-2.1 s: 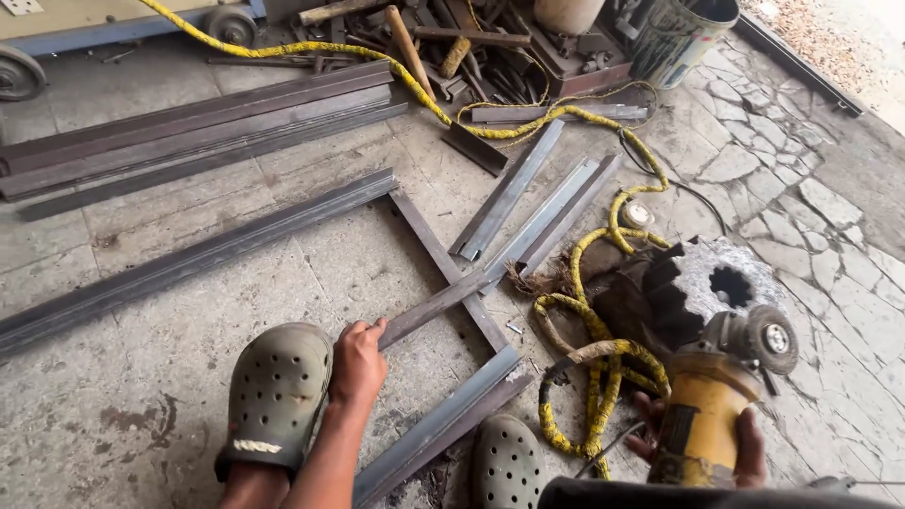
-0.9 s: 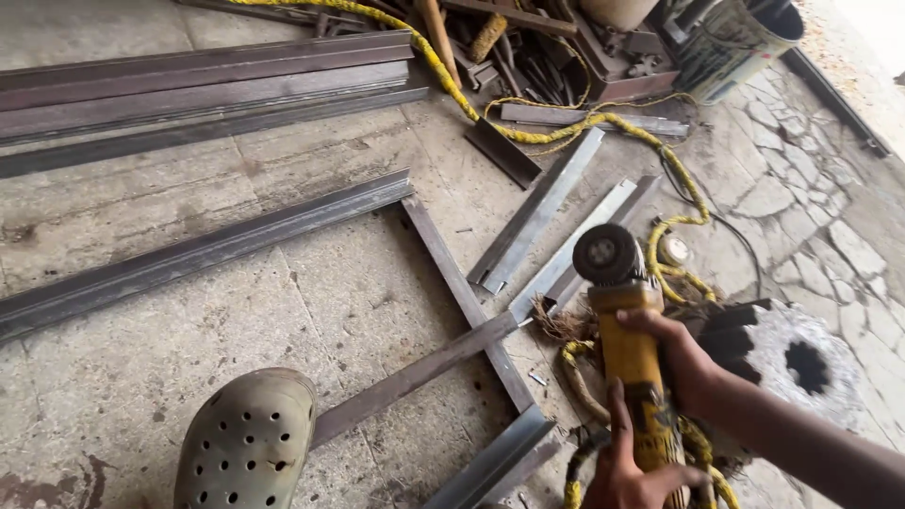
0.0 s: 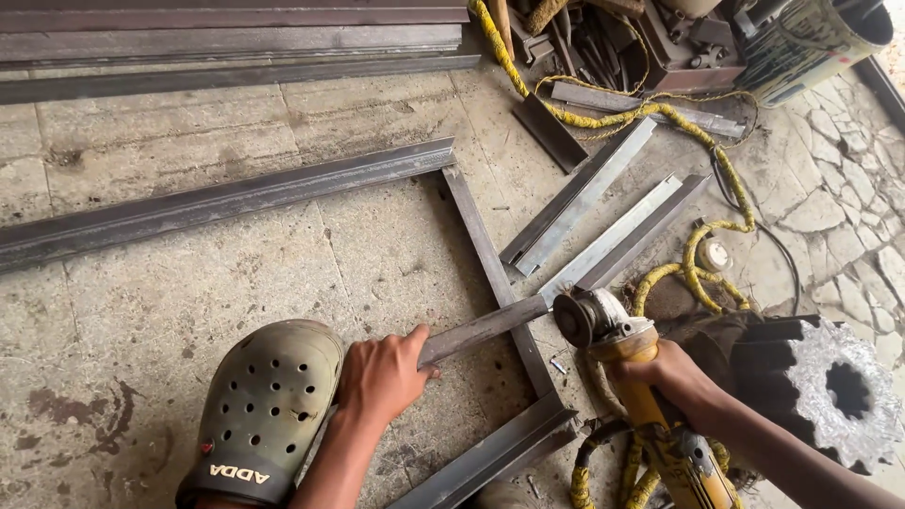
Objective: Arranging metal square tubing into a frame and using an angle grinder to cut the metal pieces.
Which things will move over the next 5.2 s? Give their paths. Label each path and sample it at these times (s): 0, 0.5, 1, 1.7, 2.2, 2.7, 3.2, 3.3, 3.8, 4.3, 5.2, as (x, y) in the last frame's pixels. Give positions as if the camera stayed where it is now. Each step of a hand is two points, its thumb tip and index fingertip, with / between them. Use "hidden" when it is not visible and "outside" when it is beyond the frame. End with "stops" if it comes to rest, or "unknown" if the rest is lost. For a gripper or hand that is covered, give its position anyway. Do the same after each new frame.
left hand: (424, 362)/(418, 327) (407, 359)/(419, 334) (413, 359)/(417, 335) (398, 359)/(417, 336) (397, 360)/(421, 327) (397, 359)/(419, 330) (394, 358)/(419, 328) (393, 359)/(419, 327) (392, 359)/(419, 331) (404, 358)/(423, 324) (395, 355)/(421, 323)
right hand: (620, 374)/(618, 369) (612, 371)/(616, 364) (617, 373)/(616, 365) (612, 369)/(617, 369) (612, 367)/(614, 359) (611, 367)/(614, 357) (609, 365)/(613, 358) (608, 365)/(613, 358) (608, 363)/(613, 354) (583, 379)/(593, 359) (610, 361)/(613, 356)

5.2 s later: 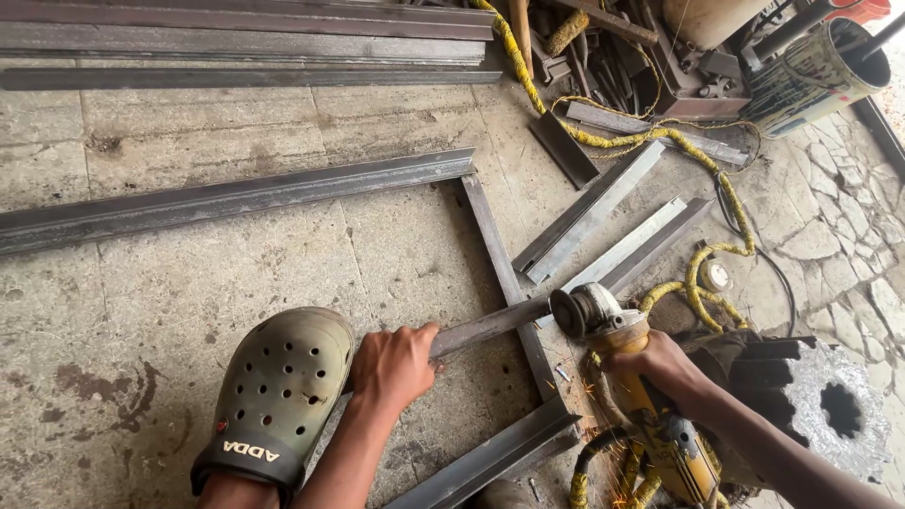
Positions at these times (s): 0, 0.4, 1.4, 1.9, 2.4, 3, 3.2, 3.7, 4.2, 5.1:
yellow angle grinder: (641, 390) (640, 391) (637, 384) (639, 382) (630, 370) stops
left hand: (402, 352)/(428, 322) (401, 350)/(427, 326) (401, 351)/(425, 325) (402, 348)/(426, 323) (420, 351)/(427, 323) (415, 348)/(425, 327) (399, 347)/(424, 318) (401, 345)/(423, 316) (407, 346)/(421, 320) (399, 343)/(422, 316)

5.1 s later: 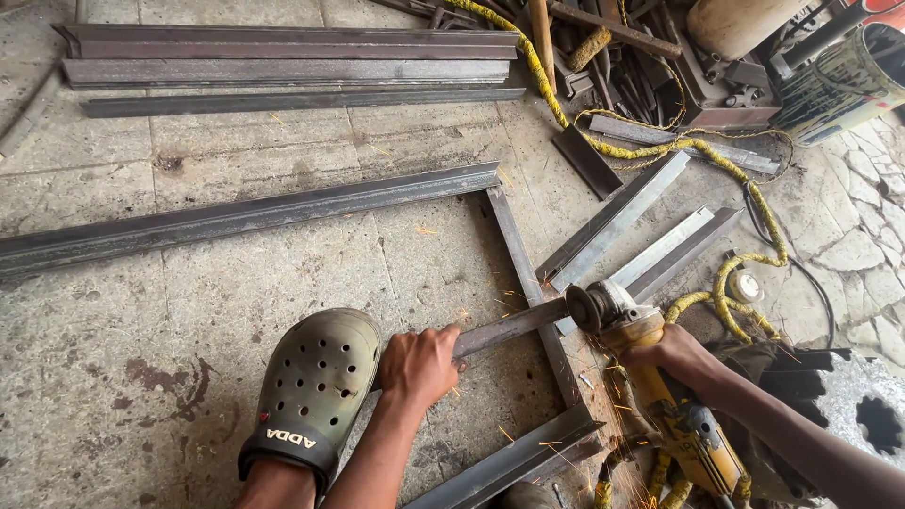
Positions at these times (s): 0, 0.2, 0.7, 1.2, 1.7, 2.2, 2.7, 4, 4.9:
yellow angle grinder: (658, 385) (663, 384) (659, 379) (658, 377) (656, 375) (655, 373) stops
right hand: (632, 363)/(634, 366) (631, 361)/(631, 363) (630, 357)/(629, 355) (628, 356)/(625, 352) (627, 354)/(627, 351) (625, 351)/(624, 346) stops

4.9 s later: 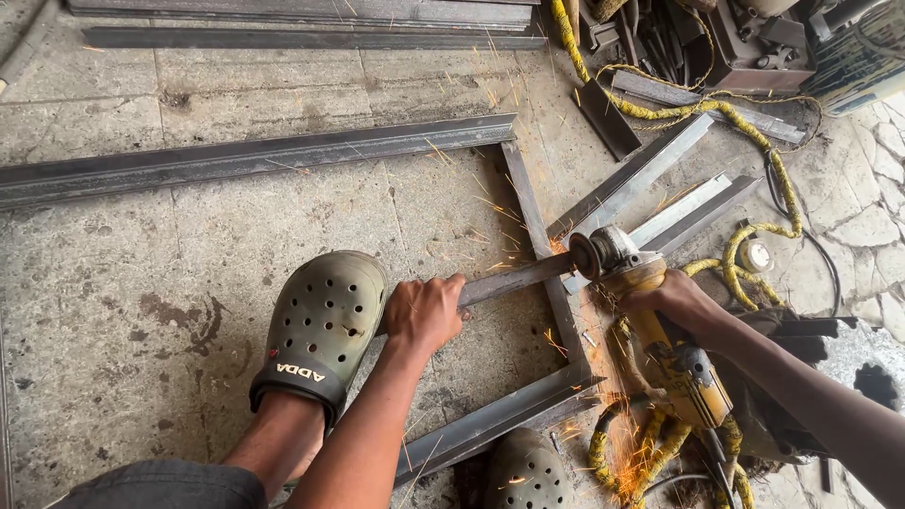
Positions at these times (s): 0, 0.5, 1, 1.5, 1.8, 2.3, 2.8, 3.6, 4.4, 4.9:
left hand: (434, 304)/(448, 291) (432, 304)/(451, 287) (473, 309)/(452, 271) (468, 309)/(449, 278) stops

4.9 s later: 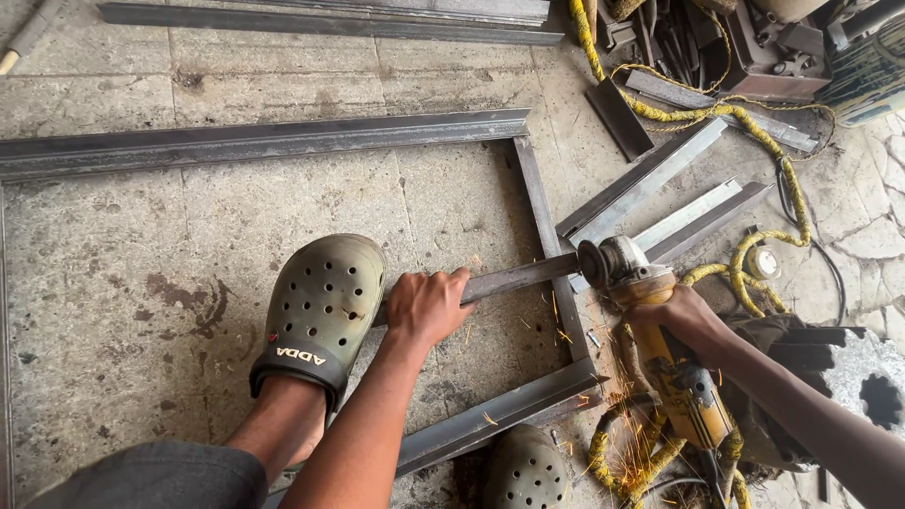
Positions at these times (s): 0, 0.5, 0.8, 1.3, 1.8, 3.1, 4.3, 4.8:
right hand: (633, 318)/(638, 307) (633, 321)/(634, 318) (632, 322)/(633, 319) (640, 332)/(636, 327) (633, 323)/(634, 318) (632, 323)/(634, 316) (628, 317)/(630, 314) (626, 317)/(623, 309)

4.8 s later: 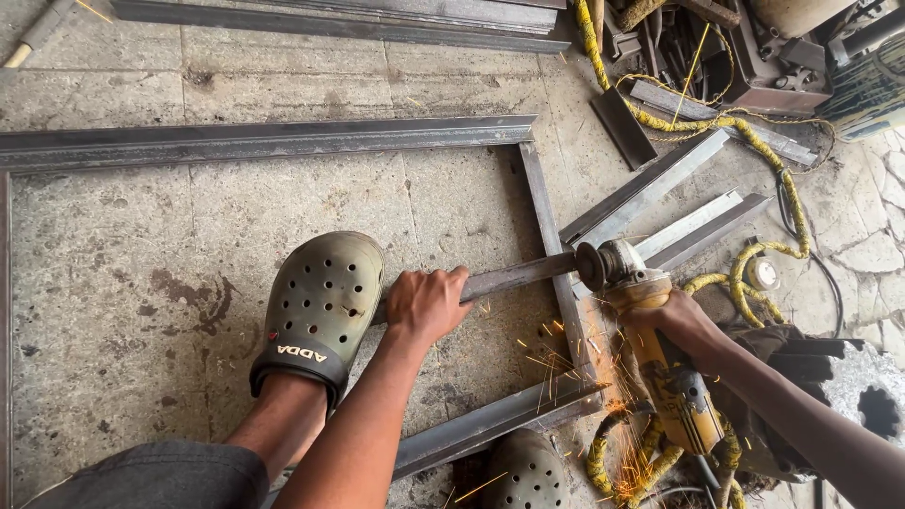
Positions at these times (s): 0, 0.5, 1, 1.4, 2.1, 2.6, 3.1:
yellow angle grinder: (655, 348) (655, 347) (655, 345) (655, 343) (654, 341) (652, 340) (672, 339)
right hand: (627, 322)/(623, 314) (628, 319)/(628, 318) (626, 318)/(625, 311) (630, 316)/(630, 314) (625, 314)/(626, 309) (624, 314)/(626, 310) (648, 314)/(641, 306)

